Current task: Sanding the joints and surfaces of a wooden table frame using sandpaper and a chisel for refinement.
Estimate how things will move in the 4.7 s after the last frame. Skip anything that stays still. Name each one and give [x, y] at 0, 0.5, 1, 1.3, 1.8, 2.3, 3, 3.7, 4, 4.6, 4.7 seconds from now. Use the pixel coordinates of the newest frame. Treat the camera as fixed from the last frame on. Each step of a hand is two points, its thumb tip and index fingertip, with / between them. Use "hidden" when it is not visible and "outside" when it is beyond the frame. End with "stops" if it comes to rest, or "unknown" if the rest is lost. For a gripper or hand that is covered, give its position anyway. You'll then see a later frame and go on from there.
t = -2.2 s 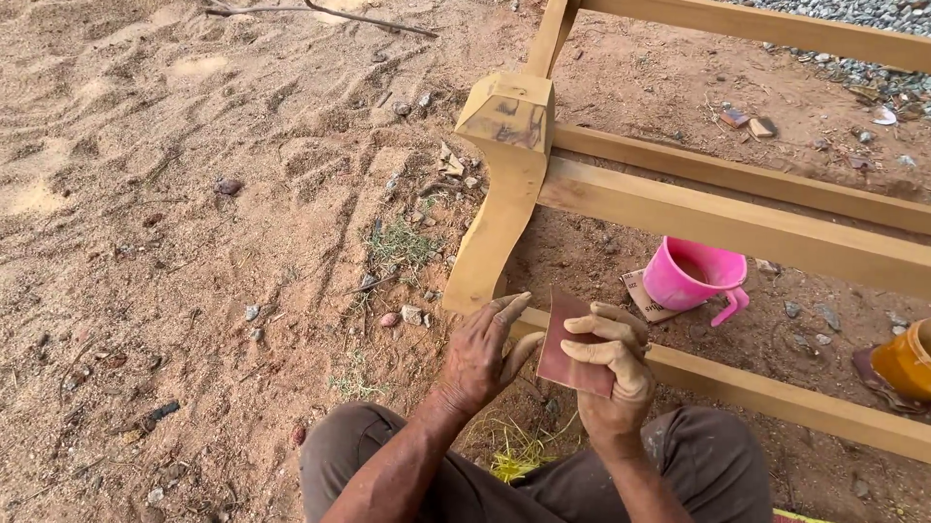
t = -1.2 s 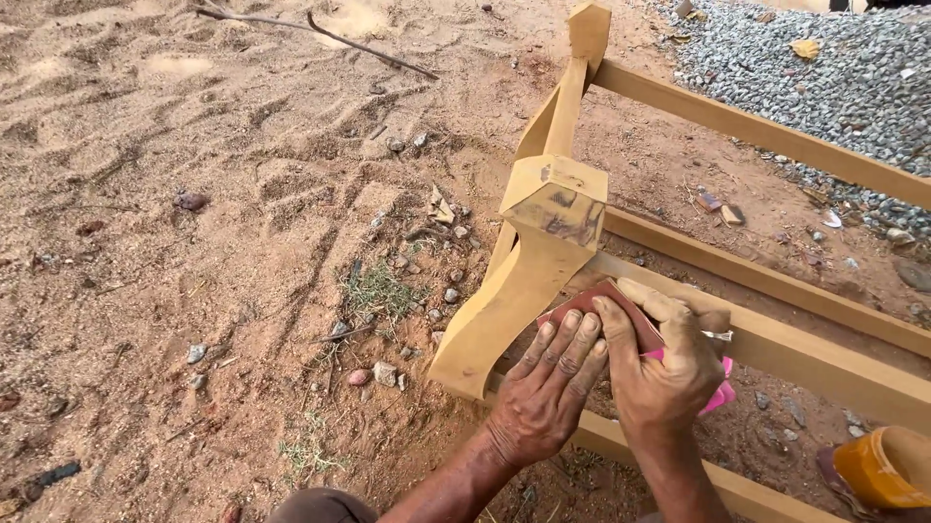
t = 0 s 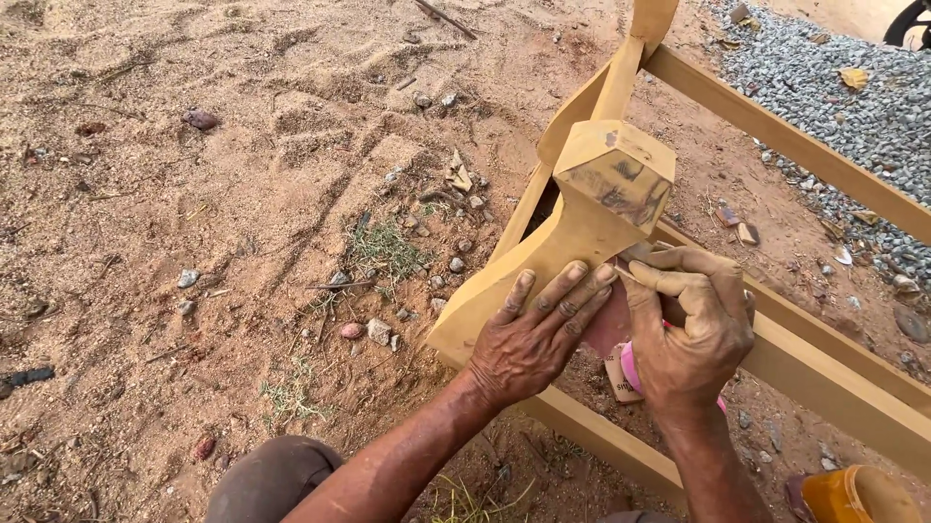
folded reddish-brown sandpaper: [614, 317] [620, 312] [616, 310] [623, 310] [644, 317] [648, 313] [735, 410] [636, 438] [620, 425] [717, 287] [711, 283]
left hand: [584, 334]/[609, 282] [580, 325]/[614, 282] [587, 336]/[613, 286] [592, 338]/[615, 289] [605, 335]/[632, 290] [605, 342]/[629, 297] [666, 422]/[711, 385] [654, 429]/[639, 370] [608, 389]/[585, 397] [795, 120]/[706, 120] [755, 138]/[670, 156]
right hand: [625, 270]/[642, 275] [634, 270]/[652, 283] [634, 265]/[655, 274] [639, 270]/[659, 278] [661, 275]/[684, 285] [666, 272]/[682, 279] [766, 392]/[800, 384] [638, 435]/[655, 415] [593, 467]/[654, 412] [689, 345]/[682, 302] [703, 338]/[682, 301]

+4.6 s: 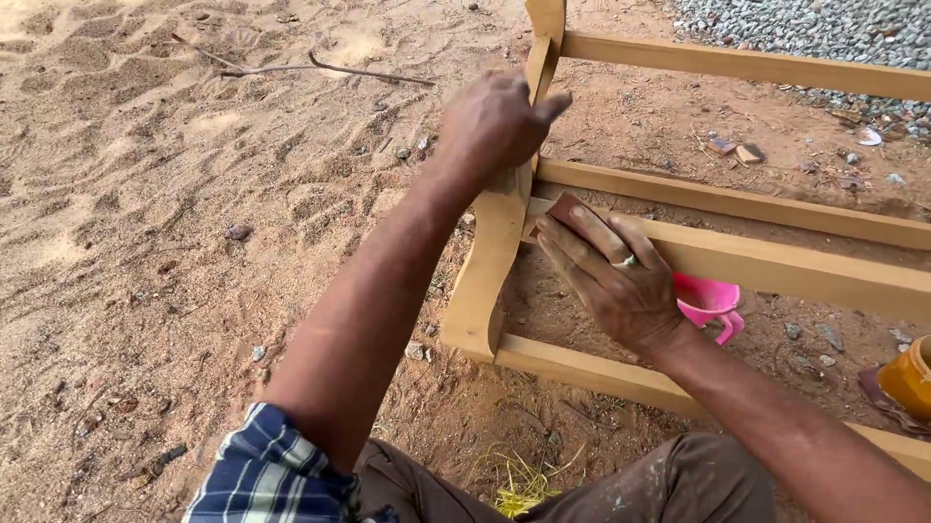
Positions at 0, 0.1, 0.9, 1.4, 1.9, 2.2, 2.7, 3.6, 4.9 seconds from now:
folded reddish-brown sandpaper: [570, 221] [576, 219] [672, 251] [648, 240] [615, 240] [711, 269] [794, 286] [777, 295] [768, 288]
left hand: [566, 76]/[515, 99] [560, 97]/[509, 134] [529, 97]/[484, 129] [522, 91]/[480, 135] [515, 90]/[476, 136] [511, 94]/[477, 107] [504, 99]/[470, 112] [491, 84]/[459, 123] [766, 250]/[699, 276]
right hand: [572, 273]/[546, 242] [592, 264]/[557, 241] [658, 298]/[621, 266] [635, 279]/[604, 258] [623, 277]/[586, 261] [727, 304]/[685, 291] [786, 333]/[747, 309] [804, 331]/[753, 313] [801, 332]/[776, 316]

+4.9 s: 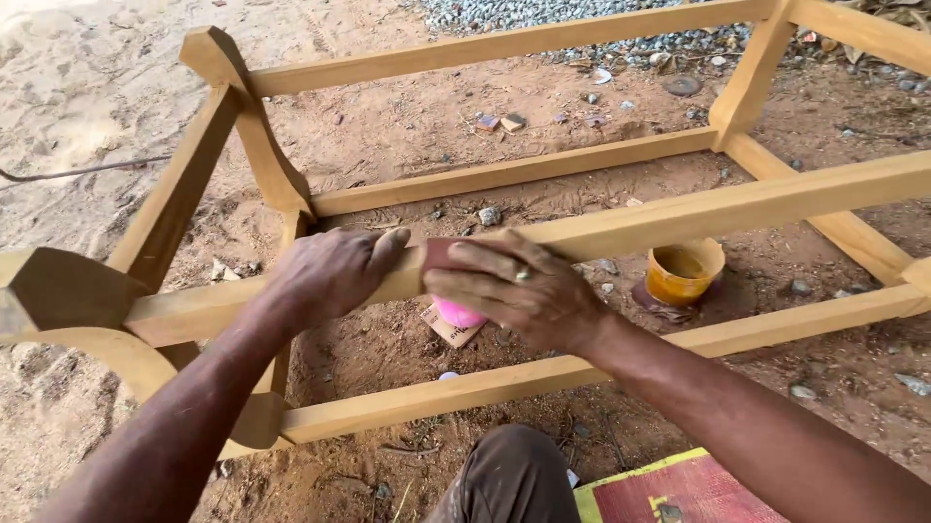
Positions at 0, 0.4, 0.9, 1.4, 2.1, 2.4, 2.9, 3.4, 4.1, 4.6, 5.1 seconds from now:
folded reddish-brown sandpaper: [444, 261] [518, 232] [477, 257] [526, 247] [612, 243] [692, 224] [718, 225] [730, 218] [661, 214] [743, 198] [718, 205]
left hand: [403, 234]/[379, 278] [414, 238]/[388, 280] [448, 221]/[442, 282] [446, 221]/[424, 280] [446, 225]/[395, 283] [443, 229]/[406, 278] [450, 229]/[400, 281] [475, 222]/[445, 273] [635, 191]/[614, 233] [641, 186]/[601, 243] [640, 197]/[600, 234]
right hand: [491, 289]/[457, 286] [530, 277]/[510, 261] [482, 283]/[475, 261] [527, 267]/[529, 243] [554, 279]/[579, 248] [636, 258]/[650, 229] [665, 259]/[690, 229] [653, 260]/[677, 231] [644, 260]/[674, 217] [712, 236]/[743, 201] [675, 245]/[709, 215]

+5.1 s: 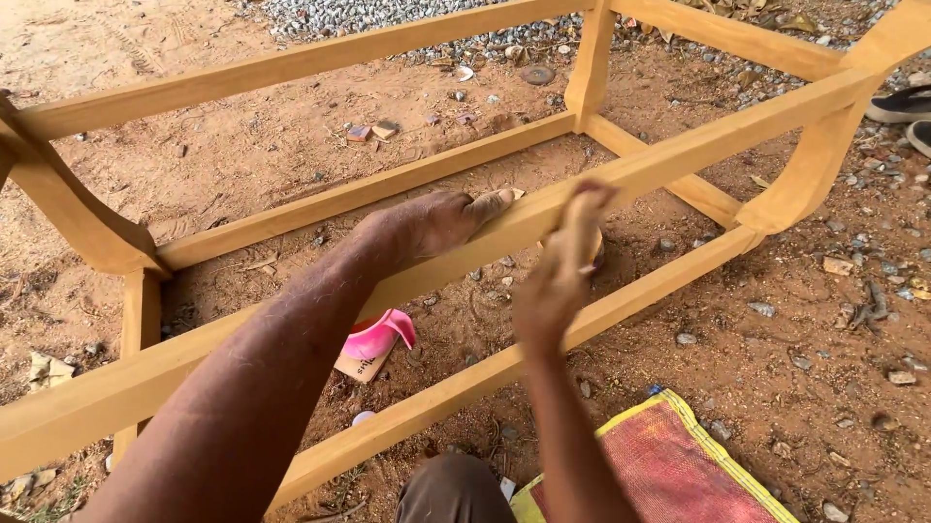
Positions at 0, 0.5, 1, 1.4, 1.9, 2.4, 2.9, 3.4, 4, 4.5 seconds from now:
folded reddish-brown sandpaper: [586, 195] [632, 181] [677, 151] [641, 169] [718, 155] [686, 154] [651, 160] [671, 160] [582, 210] [569, 214]
left hand: [514, 199]/[487, 240] [512, 198]/[486, 244] [518, 197]/[492, 241] [508, 197]/[487, 246] [510, 208]/[485, 240] [513, 200]/[488, 244] [509, 209]/[496, 230] [509, 207]/[486, 236] [506, 205]/[485, 245] [215, 282]/[228, 324]
right hand: [556, 240]/[581, 205] [599, 215]/[630, 184] [641, 183]/[675, 150] [610, 202]/[645, 167] [689, 178]/[717, 148] [643, 190]/[677, 161] [604, 201]/[637, 170] [623, 199]/[659, 170] [536, 243]/[567, 210] [514, 259]/[548, 233]

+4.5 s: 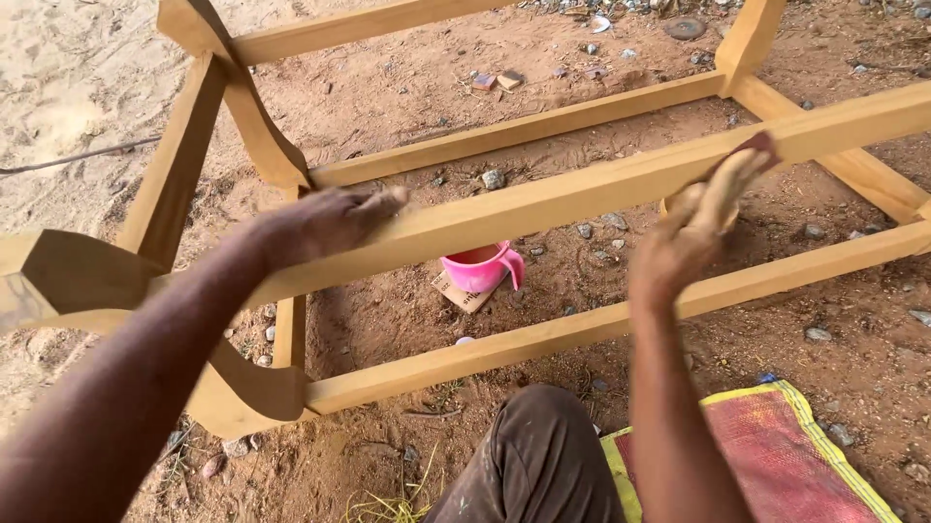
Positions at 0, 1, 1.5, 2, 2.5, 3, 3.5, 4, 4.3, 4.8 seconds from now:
folded reddish-brown sandpaper: [749, 154] [815, 467] hidden hidden hidden [499, 188] [327, 243] [501, 201] [704, 144] hidden
left hand: [410, 184]/[401, 229] [436, 238]/[391, 179] [393, 297]/[352, 194] [432, 275]/[383, 206] [203, 226]/[169, 217] [271, 205]/[251, 251] [247, 207]/[234, 244] [241, 206]/[228, 241] [233, 204]/[219, 244] [244, 207]/[234, 244]
right hand: [674, 199]/[720, 173] [865, 480]/[832, 436] unknown

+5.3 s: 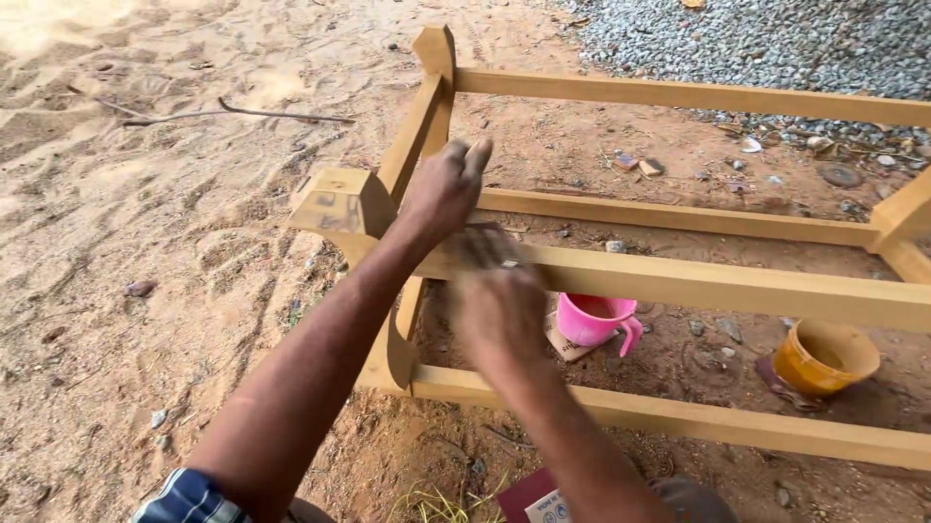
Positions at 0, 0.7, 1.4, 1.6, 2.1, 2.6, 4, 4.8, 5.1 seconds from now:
folded reddish-brown sandpaper: hidden [451, 240] [688, 273] [727, 274] [794, 285] [906, 304] hidden [566, 270] [695, 254]
left hand: [488, 143]/[469, 163] [476, 143]/[445, 174] [623, 316]/[596, 249] [618, 320]/[617, 259] [717, 346]/[711, 283] [853, 367]/[840, 299] [813, 353]/[831, 300] [476, 285]/[443, 235] [518, 296]/[450, 243]
right hand: [474, 269]/[474, 248] [463, 283]/[457, 246] [714, 305]/[717, 278] [745, 308]/[738, 283] [806, 321]/[810, 293] [917, 336]/[918, 309] [908, 334]/[902, 324] [568, 309]/[565, 282] [687, 301]/[692, 269]

